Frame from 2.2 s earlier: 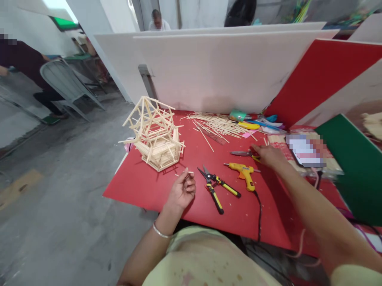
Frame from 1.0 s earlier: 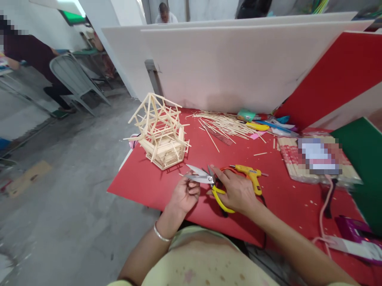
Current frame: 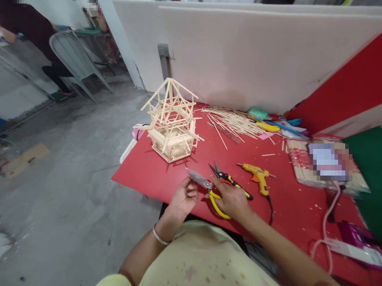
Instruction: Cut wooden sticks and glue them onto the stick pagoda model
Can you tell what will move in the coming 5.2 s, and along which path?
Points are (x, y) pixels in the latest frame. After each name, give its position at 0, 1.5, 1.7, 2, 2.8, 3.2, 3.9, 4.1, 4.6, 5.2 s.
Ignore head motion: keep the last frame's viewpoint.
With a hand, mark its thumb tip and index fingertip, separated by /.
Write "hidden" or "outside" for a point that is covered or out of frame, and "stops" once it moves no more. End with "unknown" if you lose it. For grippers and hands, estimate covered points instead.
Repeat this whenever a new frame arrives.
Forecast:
scissors with red and yellow handles: (209, 186) (201, 192) stops
yellow hot glue gun: (257, 174) (258, 172) (258, 167) (261, 152) (203, 132) (203, 132) (201, 132) (201, 132) (203, 135) (204, 137)
short wooden stick: (189, 174) (191, 164) (190, 163) (185, 157) (180, 146) stops
left hand: (191, 178)/(189, 179) (195, 166)/(192, 166) (192, 164)/(189, 165) (185, 157)/(183, 159) (181, 149)/(183, 153) (181, 149)/(183, 154) (181, 149)/(183, 153) (180, 149)/(182, 154) (180, 149)/(182, 154) (182, 147)/(184, 152)
right hand: (211, 193)/(213, 177) (260, 181)/(263, 181) unknown

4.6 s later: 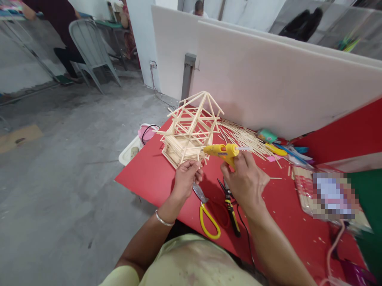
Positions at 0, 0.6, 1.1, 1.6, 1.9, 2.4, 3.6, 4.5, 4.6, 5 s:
yellow hot glue gun: (226, 152) (227, 155) (236, 157) (233, 153) (230, 152) (229, 151) (227, 151) (227, 152) (227, 152) (258, 165)
left hand: (200, 162)/(199, 167) (202, 160)/(201, 165) (203, 159)/(201, 166) (204, 159)/(201, 165) (205, 159)/(201, 165) (205, 159)/(202, 165) (203, 156)/(203, 160) (203, 155)/(205, 160) (203, 155)/(205, 161) (199, 167)/(201, 170)
right hand: (229, 161)/(233, 154) (230, 165)/(234, 157) (234, 167)/(239, 161) (231, 163)/(235, 157) (229, 161)/(233, 154) (229, 161)/(232, 154) (227, 160)/(231, 152) (227, 160)/(231, 154) (228, 160)/(231, 154) (245, 174)/(253, 179)

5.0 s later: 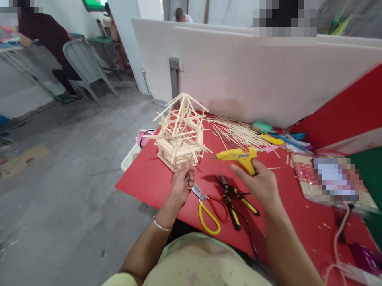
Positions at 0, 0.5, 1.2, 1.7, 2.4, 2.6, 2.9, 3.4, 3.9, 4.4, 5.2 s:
yellow hot glue gun: (242, 156) (253, 168) (264, 179) stops
long wooden stick: hidden (231, 147) (231, 147) (229, 142) (195, 198) (181, 188) (204, 178) (216, 156) (217, 165) stops
short wooden stick: hidden hidden hidden hidden (213, 131) (213, 131) (213, 131) (215, 127) (212, 177) (177, 167) (180, 165)
left hand: (190, 165)/(194, 168) (213, 180)/(210, 183) (202, 179)/(201, 181) (178, 169)/(175, 172) (193, 186)/(196, 185) (184, 180)/(186, 177) (202, 183)/(205, 182) (215, 158)/(219, 158) (211, 183)/(210, 186) (179, 162)/(179, 167) (183, 161)/(182, 165)

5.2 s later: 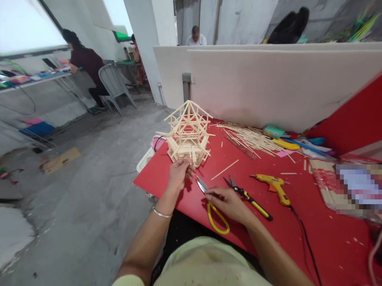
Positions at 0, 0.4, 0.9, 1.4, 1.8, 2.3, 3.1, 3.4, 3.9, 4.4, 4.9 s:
short wooden stick: (190, 160) (184, 162) (226, 165) (224, 163) (222, 162) (222, 159) (222, 165) (222, 165) (222, 165) (222, 165) hidden
medium wooden stick: hidden hidden hidden hidden hidden hidden (203, 176) (198, 174) (202, 183) (186, 169) (194, 158)
left hand: (192, 159)/(192, 163) (189, 165)/(190, 169) (222, 170)/(219, 173) (220, 167)/(217, 169) (220, 167)/(216, 169) (227, 169)/(226, 171) (204, 180)/(205, 184) (199, 178)/(201, 180) (201, 186)/(204, 181) (192, 175)/(195, 178) (189, 163)/(190, 169)
right hand: (208, 196)/(204, 196) (211, 196)/(206, 196) (253, 156)/(251, 158) (232, 137)/(239, 142) (228, 135)/(233, 135) (245, 136)/(244, 139) (253, 195)/(249, 193) (236, 193)/(232, 191) (214, 186)/(208, 185) (196, 181)/(192, 186) (210, 160)/(201, 154)

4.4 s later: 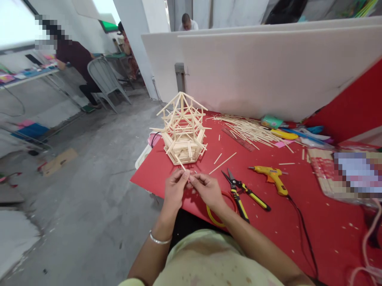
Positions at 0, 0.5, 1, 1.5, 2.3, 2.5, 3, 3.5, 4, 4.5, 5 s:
medium wooden stick: (182, 165) (189, 154) (185, 152) (186, 152) (187, 151) (187, 151) (186, 150) (186, 150) (186, 150) (183, 149) (188, 169)
left hand: (188, 172)/(191, 174) (184, 159)/(186, 165) (188, 152)/(188, 160) (190, 150)/(190, 159) (191, 150)/(190, 158) (190, 150)/(190, 157) (190, 150)/(189, 159) (189, 151)/(188, 158) (189, 150)/(188, 158) (185, 154)/(186, 163) (188, 177)/(189, 191)
right hand: (192, 177)/(189, 182) (206, 155)/(197, 149) (200, 149)/(189, 142) (201, 151)/(191, 146) (200, 150)/(191, 146) (196, 148)/(192, 145) (191, 138)/(194, 141) (190, 140)/(193, 142) (190, 139)/(192, 142) (185, 141)/(190, 142) (190, 157)/(183, 154)

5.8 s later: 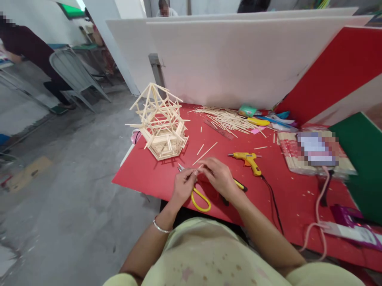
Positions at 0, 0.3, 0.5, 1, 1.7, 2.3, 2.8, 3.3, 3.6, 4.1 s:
black and yellow snips: (234, 184) (234, 184) (222, 175) (225, 170) (217, 170) (217, 173) (220, 175) (220, 175) (219, 171) (219, 170)
medium wooden stick: (199, 168) (199, 162) (201, 161) (203, 156) (205, 160) (208, 161) (203, 159) (195, 163) stops
left hand: (197, 171)/(200, 172) (198, 166)/(201, 169) (200, 165)/(203, 167) (202, 160)/(204, 163) (203, 164)/(203, 172) (207, 165)/(205, 173) (202, 164)/(201, 169) (198, 164)/(198, 167) (198, 162)/(198, 165) (197, 162)/(197, 162)
right hand: (203, 170)/(200, 163) (218, 197)/(227, 174) (229, 195)/(229, 176) (226, 196)/(217, 177) (223, 190)/(216, 168) (224, 191)/(216, 169) (228, 195)/(216, 172) (228, 194)/(219, 180) (219, 181)/(224, 168) (210, 193)/(207, 183)

